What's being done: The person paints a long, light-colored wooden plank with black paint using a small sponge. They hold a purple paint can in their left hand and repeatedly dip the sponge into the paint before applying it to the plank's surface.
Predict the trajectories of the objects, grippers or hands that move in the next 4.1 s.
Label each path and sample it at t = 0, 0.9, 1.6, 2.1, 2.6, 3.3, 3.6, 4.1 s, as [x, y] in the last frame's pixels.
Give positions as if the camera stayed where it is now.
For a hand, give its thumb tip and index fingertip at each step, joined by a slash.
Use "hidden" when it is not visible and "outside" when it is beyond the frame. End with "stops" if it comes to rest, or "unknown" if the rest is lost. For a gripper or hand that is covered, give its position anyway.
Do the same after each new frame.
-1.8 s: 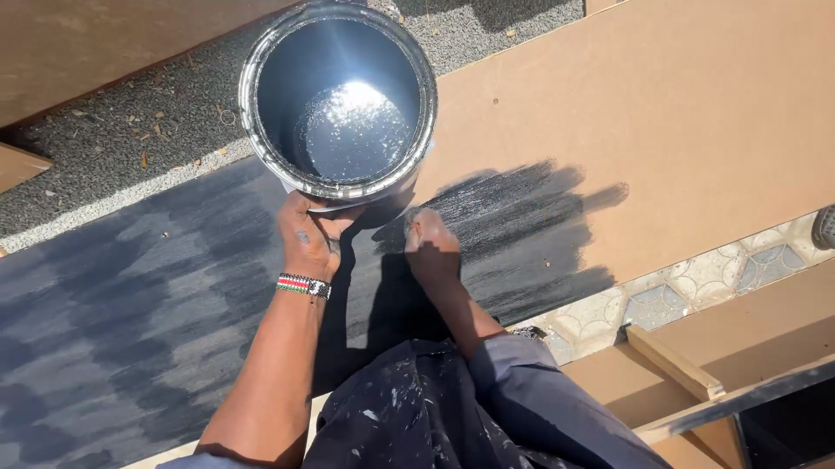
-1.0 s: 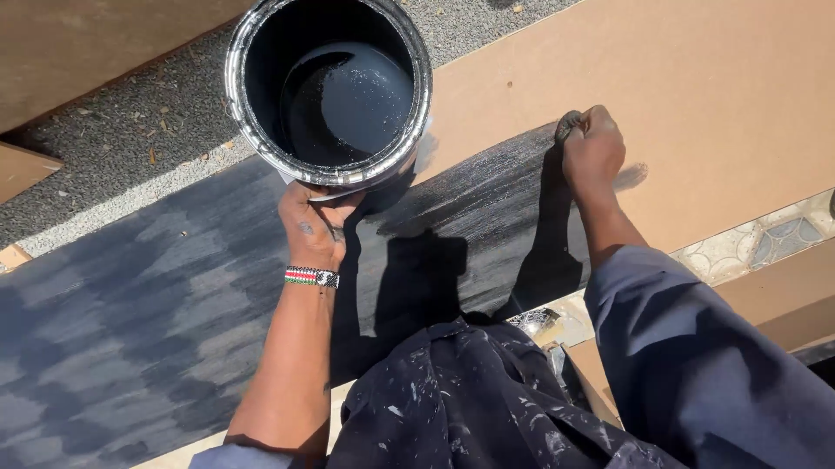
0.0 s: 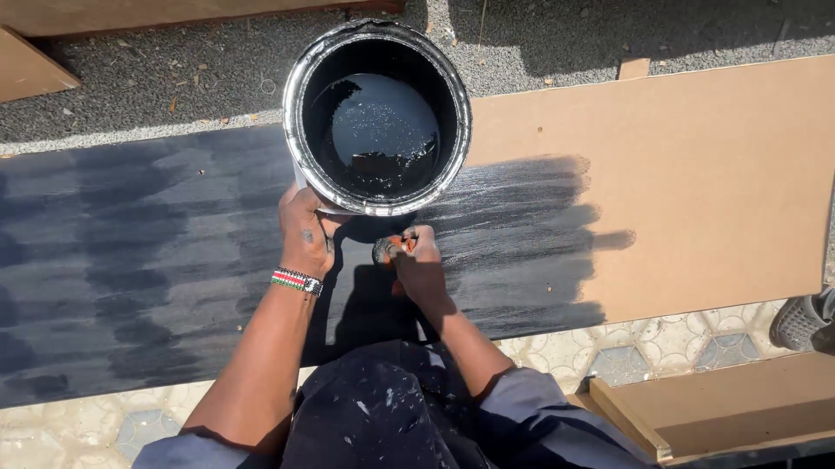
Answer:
purple paint can: [376, 122] [443, 255] [433, 262] [439, 261] [416, 234] [329, 191] [308, 144] [351, 46]
paint-soaked orange sponge: [393, 249] [444, 261] [465, 292] [469, 280] [543, 192] [456, 170] [567, 149] [561, 146]
left hand: [325, 206]/[327, 192] [360, 289]/[367, 256] [363, 292]/[368, 244] [370, 288]/[369, 241] [357, 275]/[357, 235] [304, 241]/[305, 237] [277, 200]/[285, 186] [327, 113]/[339, 98]
right hand: [393, 248]/[404, 237] [455, 268]/[458, 261] [473, 287]/[459, 268] [474, 267]/[465, 267] [543, 195]/[539, 186] [450, 183]/[454, 172] [573, 154]/[577, 147] [569, 152]/[571, 150]

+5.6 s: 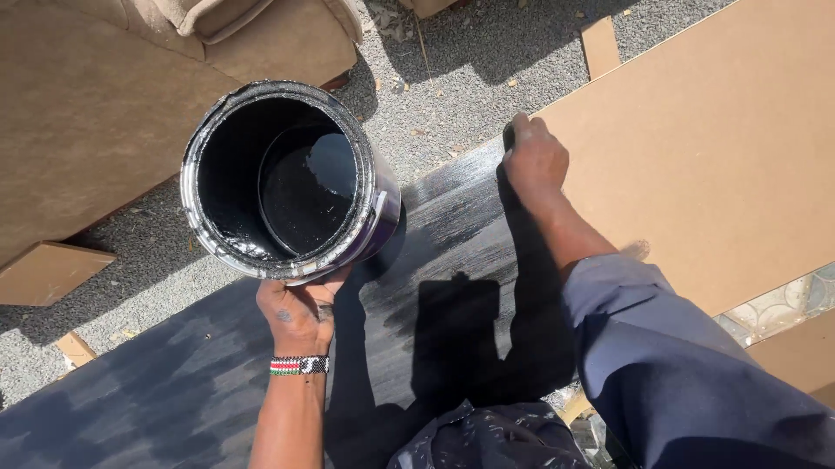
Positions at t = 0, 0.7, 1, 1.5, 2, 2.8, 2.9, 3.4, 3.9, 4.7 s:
purple paint can: [288, 184] [273, 290] [347, 346] [484, 405] [559, 445] outside outside outside [548, 339] [548, 265]
paint-soaked orange sponge: [511, 134] [440, 312] [558, 326] outside [565, 456] outside outside outside [778, 404] [582, 338]
left hand: [296, 257]/[302, 233] [286, 359]/[280, 328] [335, 422]/[334, 394] [418, 468]/[412, 416] outside/[475, 434] outside outside outside/[477, 460] [492, 409]/[482, 375] [522, 324]/[517, 306]
right hand: [521, 150]/[517, 132] [434, 313]/[443, 295] [564, 327]/[567, 299] outside outside/[580, 455] outside outside outside [797, 412]/[763, 375] [580, 344]/[582, 347]

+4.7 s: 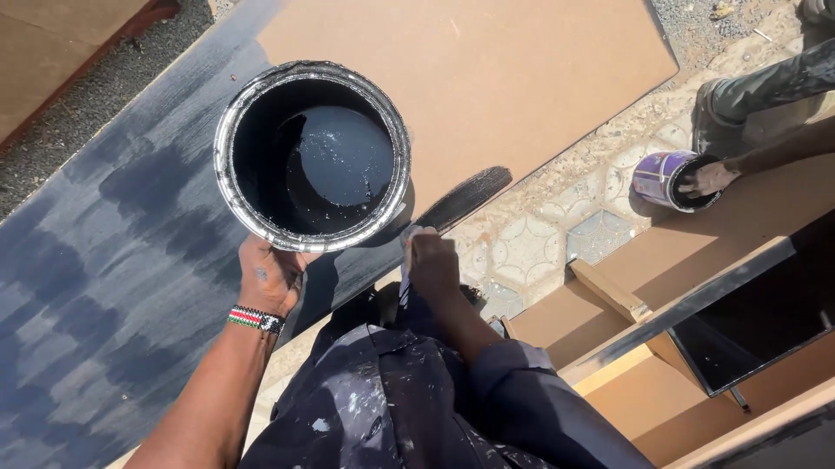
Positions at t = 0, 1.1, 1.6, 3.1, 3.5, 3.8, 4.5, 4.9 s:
purple paint can: [313, 158] [368, 134] [335, 128] [359, 157] [391, 147] [337, 140] [268, 209] [333, 253]
paint-soaked orange sponge: [414, 240] [395, 261] [417, 228] [476, 180] [562, 159] [427, 250] [385, 285] [393, 360]
left hand: [285, 221]/[291, 206] [342, 200]/[350, 186] [315, 194]/[328, 178] [325, 199]/[339, 181] [352, 193]/[368, 179] [301, 200]/[321, 186] [246, 290]/[254, 263] [273, 313]/[271, 287]
right hand: [412, 246]/[415, 249] [396, 269]/[396, 280] [416, 240]/[415, 238] [478, 186]/[475, 180] [564, 158]/[575, 157] [427, 243]/[434, 242] [384, 291]/[384, 275] [395, 376]/[404, 340]

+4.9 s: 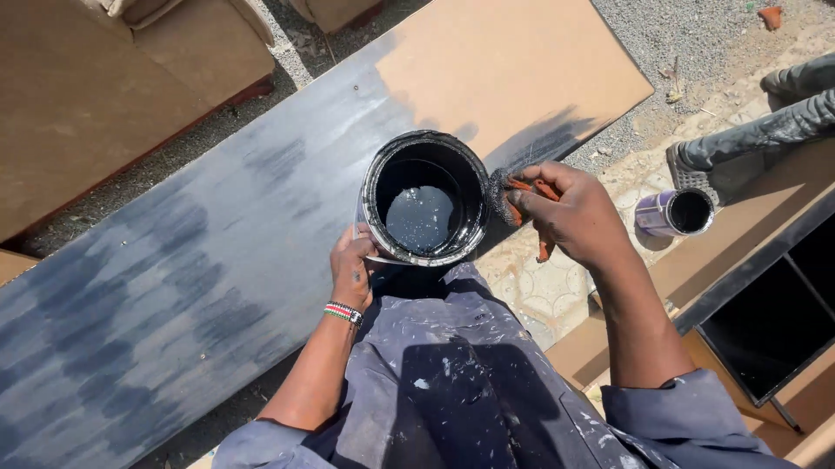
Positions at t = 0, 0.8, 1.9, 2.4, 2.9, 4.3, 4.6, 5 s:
purple paint can: [424, 199] [441, 219] [451, 191] [455, 186] [466, 182] [495, 56] [509, 57] [534, 47]
paint-soaked orange sponge: [510, 197] [442, 222] [465, 195] [484, 194] [504, 206] [531, 176] [642, 102] [626, 108]
left hand: [372, 249]/[370, 231] [385, 253]/[387, 222] [403, 227]/[403, 196] [403, 223]/[403, 196] [413, 218]/[412, 198] [489, 92]/[484, 93] [501, 90]/[503, 86] [527, 73]/[521, 75]
right hand: [515, 199]/[516, 187] [448, 227]/[444, 231] [477, 201]/[476, 198] [492, 189]/[480, 185] [506, 185]/[503, 193] [532, 181]/[534, 184] [651, 104]/[648, 104] [627, 114]/[627, 115]

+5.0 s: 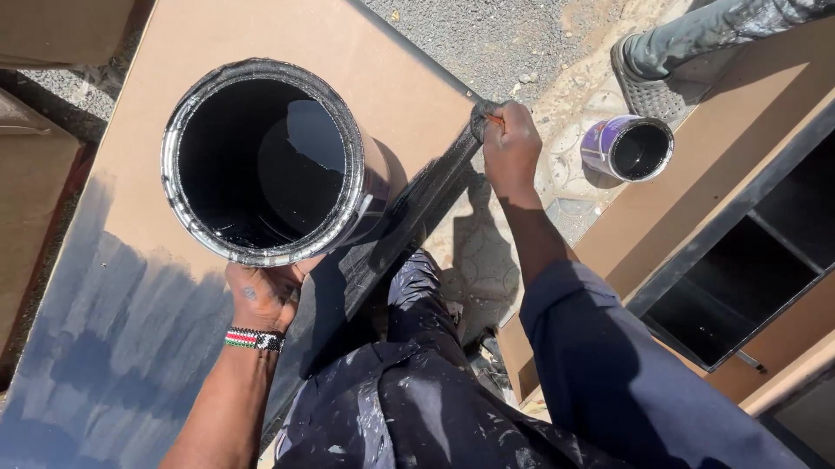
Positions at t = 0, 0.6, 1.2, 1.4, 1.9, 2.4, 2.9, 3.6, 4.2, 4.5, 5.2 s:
purple paint can: [274, 163] [276, 162] [236, 148] [220, 154] [227, 174] [203, 191] [191, 240] [268, 310] [244, 339] [230, 350] [262, 318]
paint-soaked orange sponge: [484, 121] [498, 107] [516, 65] [344, 281] [405, 206] [495, 46] [328, 304] [235, 355] [192, 434] [249, 413] [330, 314]
left hand: [268, 229]/[278, 206] [265, 219]/[285, 198] [230, 217]/[251, 197] [243, 223]/[235, 205] [229, 249]/[237, 232] [205, 257]/[221, 235] [199, 323]/[199, 299] [237, 374]/[225, 322] [207, 394]/[196, 336] [199, 401]/[190, 341] [229, 369]/[219, 319]
right hand: [489, 129]/[488, 131] [510, 110]/[509, 106] [535, 62]/[529, 62] [339, 290]/[336, 294] [408, 197]/[412, 205] [506, 44]/[504, 38] [326, 307]/[334, 287] [252, 362]/[238, 336] [188, 431]/[183, 425] [244, 408]/[231, 395] [334, 306]/[338, 299]

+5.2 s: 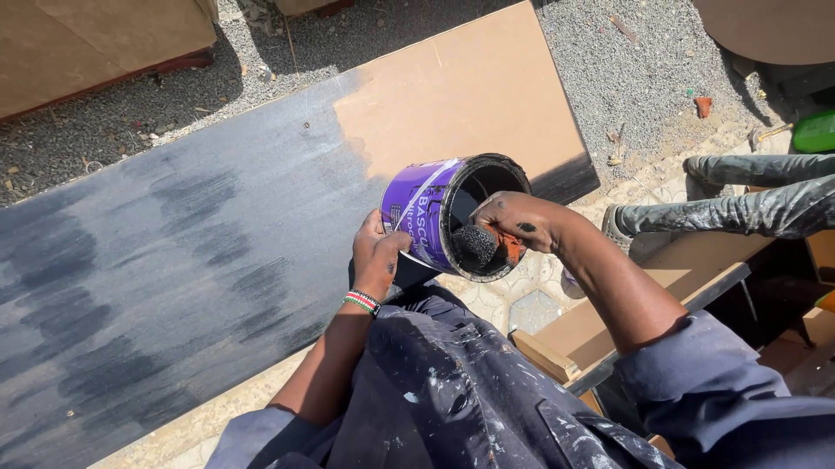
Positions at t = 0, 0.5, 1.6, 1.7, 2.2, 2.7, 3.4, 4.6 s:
purple paint can: [455, 216] [441, 177] [439, 112] [441, 112] [419, 111] [446, 87] [437, 85] [436, 196]
paint-soaked orange sponge: [479, 245] [553, 192] [489, 200] [431, 242] [488, 197] [562, 148] [560, 141] [435, 201]
left hand: [405, 243]/[399, 208] [400, 222]/[388, 203] [428, 157]/[423, 149] [430, 159]/[425, 150] [403, 173]/[402, 165] [435, 131]/[434, 125] [438, 120]/[423, 123] [377, 237]/[371, 203]
right hand: [488, 239]/[496, 235] [564, 190]/[562, 181] [488, 210]/[491, 218] [424, 247]/[426, 254] [488, 201]/[491, 202] [570, 151]/[571, 147] [572, 143]/[575, 143] [452, 204]/[448, 203]

